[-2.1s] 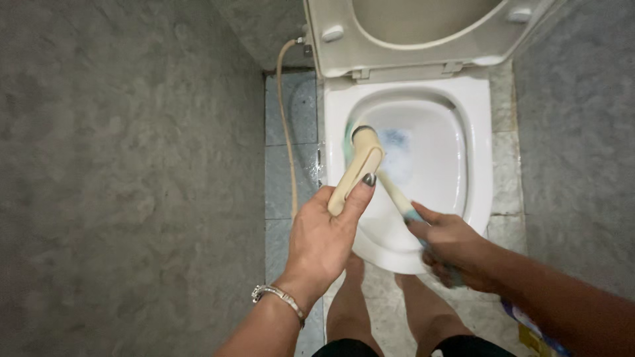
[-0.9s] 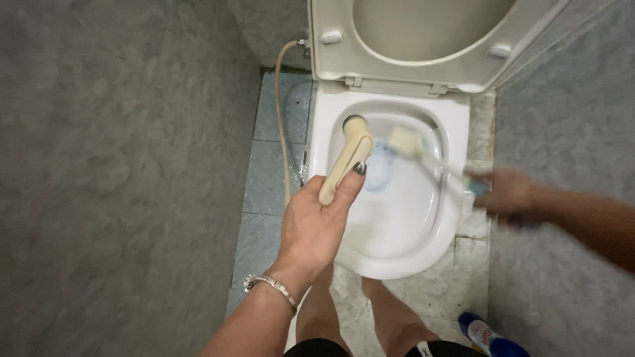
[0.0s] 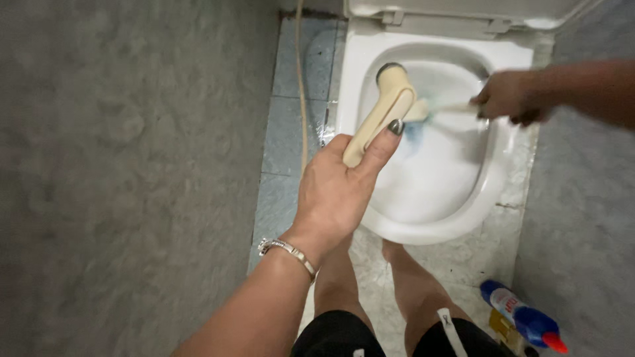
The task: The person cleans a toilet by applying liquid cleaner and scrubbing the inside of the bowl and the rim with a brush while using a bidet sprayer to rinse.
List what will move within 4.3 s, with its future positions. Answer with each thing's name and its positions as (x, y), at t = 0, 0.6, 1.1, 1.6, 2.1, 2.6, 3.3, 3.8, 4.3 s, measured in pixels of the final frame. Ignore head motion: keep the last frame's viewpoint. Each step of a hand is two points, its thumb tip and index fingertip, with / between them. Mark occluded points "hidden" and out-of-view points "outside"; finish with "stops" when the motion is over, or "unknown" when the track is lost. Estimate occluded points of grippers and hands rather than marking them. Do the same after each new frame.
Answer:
cream bidet sprayer: (385, 111) (386, 104) (382, 111) (385, 107) (386, 103) (374, 111) (386, 112) (383, 113) (392, 96)
cream toilet brush with blue grip: (456, 108) (477, 107) (501, 106) (508, 104) (480, 92) (465, 206) (432, 157) (442, 181) (526, 86)
left hand: (399, 132)/(374, 168) (397, 128)/(374, 165) (397, 131)/(373, 168) (399, 127)/(380, 152) (397, 126)/(383, 152) (387, 131)/(371, 159) (399, 133)/(380, 161) (395, 132)/(382, 162) (405, 116)/(384, 152)
right hand: (478, 117)/(474, 110) (525, 125)/(513, 107) (576, 136)/(556, 121) (560, 129)/(544, 110) (530, 97)/(516, 82) (504, 243)/(497, 217) (443, 164)/(440, 184) (457, 197)/(463, 199) (570, 76)/(557, 92)

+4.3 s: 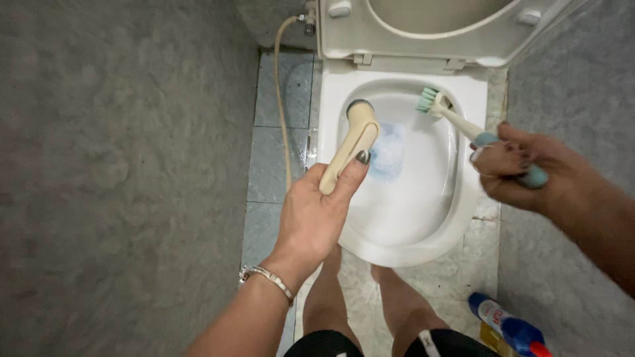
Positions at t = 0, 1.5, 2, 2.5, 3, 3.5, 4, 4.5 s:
cream bidet sprayer: (353, 144) (344, 141) (347, 143) (348, 137) (374, 96) (469, 16) (479, 22) (494, 30)
cream toilet brush with blue grip: (471, 131) (461, 182) (473, 146) (444, 142) (536, 110) (501, 117) (533, 117) (467, 118)
left hand: (364, 163)/(349, 193) (356, 159)/(344, 193) (358, 162)/(347, 195) (358, 156)/(346, 185) (388, 110)/(374, 133) (485, 32)/(445, 81) (495, 35)/(449, 87) (505, 45)/(459, 91)
right hand: (506, 123)/(497, 138) (454, 219)/(475, 191) (482, 190)/(496, 160) (470, 174)/(472, 150) (556, 184)/(569, 138) (511, 169)/(529, 141) (541, 181)/(560, 155) (485, 173)/(496, 140)

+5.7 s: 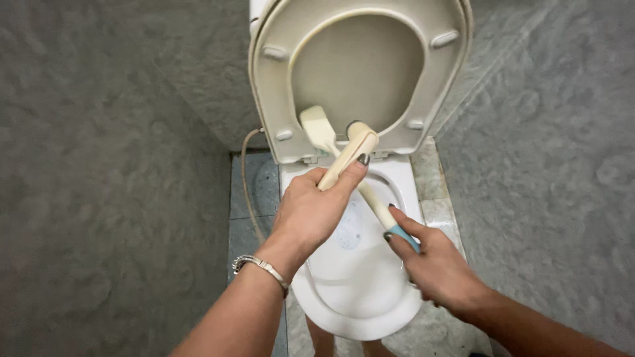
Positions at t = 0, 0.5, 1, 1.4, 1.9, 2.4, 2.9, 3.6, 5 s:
cream bidet sprayer: (351, 153) (344, 153) (342, 162) (340, 165) (331, 165) (327, 176) (327, 184) (324, 190) (330, 186)
cream toilet brush with blue grip: (370, 196) (396, 199) (430, 187) (411, 214) (430, 204) (405, 205) (376, 168) (420, 188) (457, 188)
left hand: (361, 166)/(345, 188) (355, 168)/(343, 196) (352, 176)/(340, 199) (349, 180)/(337, 195) (340, 180)/(329, 199) (337, 191)/(327, 212) (340, 200)/(327, 220) (334, 206)/(321, 227) (340, 203)/(329, 224)
right hand: (389, 237)/(396, 210) (415, 241)/(424, 214) (461, 235)/(464, 212) (430, 261)/(437, 234) (463, 256)/(463, 234) (457, 259)/(452, 229) (422, 184)/(406, 170) (462, 218)/(452, 194) (496, 229)/(490, 208)

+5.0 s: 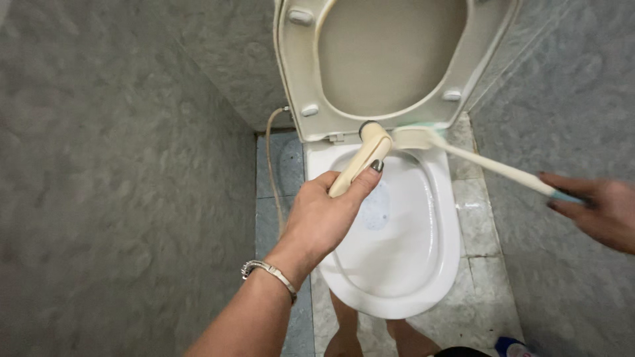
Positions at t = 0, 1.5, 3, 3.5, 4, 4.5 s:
cream bidet sprayer: (364, 157) (396, 161) (375, 194) (379, 199) (381, 204) (377, 214)
cream toilet brush with blue grip: (496, 167) (476, 185) (410, 248) (439, 206) (420, 202) (399, 247)
left hand: (376, 174)/(360, 198) (408, 179)/(385, 199) (388, 210)/(364, 232) (388, 218)/(365, 234) (390, 223)/(365, 238) (386, 233)/(358, 245)
right hand: (538, 212)/(532, 189) (513, 230)/(517, 207) (436, 271)/(433, 251) (470, 243)/(474, 221) (445, 228)/(445, 208) (404, 247)/(405, 256)

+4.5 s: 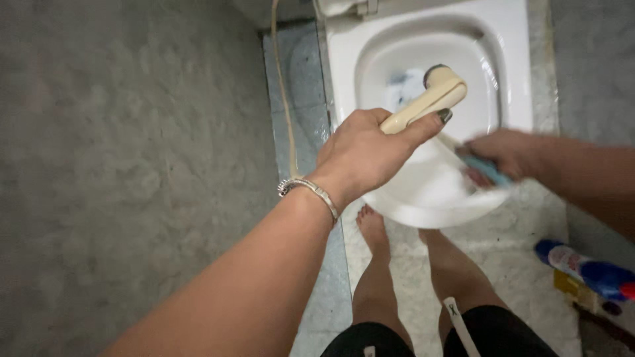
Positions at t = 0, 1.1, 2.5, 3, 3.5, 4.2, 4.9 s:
cream bidet sprayer: (429, 99) (399, 115) (411, 108) (416, 105) (397, 107) (382, 111) (387, 116)
cream toilet brush with blue grip: (451, 149) (453, 169) (437, 130) (476, 132) (472, 168) (452, 211) (537, 204)
left hand: (442, 121)/(403, 144) (418, 131)/(390, 150) (427, 132)/(397, 148) (432, 127)/(400, 152) (416, 124)/(387, 152) (398, 128)/(376, 150) (403, 132)/(378, 152)
right hand: (458, 148)/(458, 158) (480, 193)/(482, 189) (454, 152)/(447, 151) (522, 160)/(503, 136) (514, 192)/(503, 165) (500, 252)/(486, 236) (630, 227)/(620, 210)

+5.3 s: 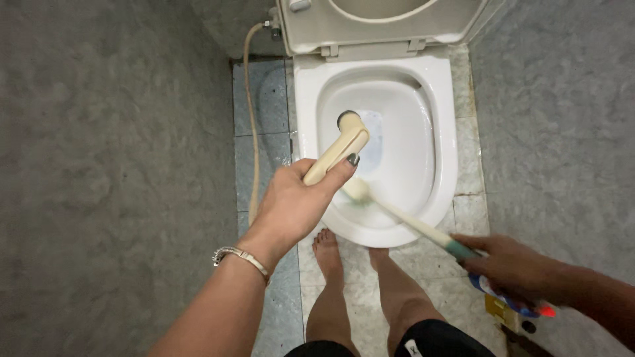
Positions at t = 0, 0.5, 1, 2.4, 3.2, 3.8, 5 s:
cream toilet brush with blue grip: (422, 228) (404, 99) (375, 147) (377, 154) (409, 159) (396, 134) (423, 150)
right hand: (457, 257)/(451, 238) (434, 94)/(428, 111) (383, 141)/(379, 152) (389, 175)/(383, 170) (433, 180)/(433, 160) (425, 170)/(438, 155) (444, 161)/(443, 157)

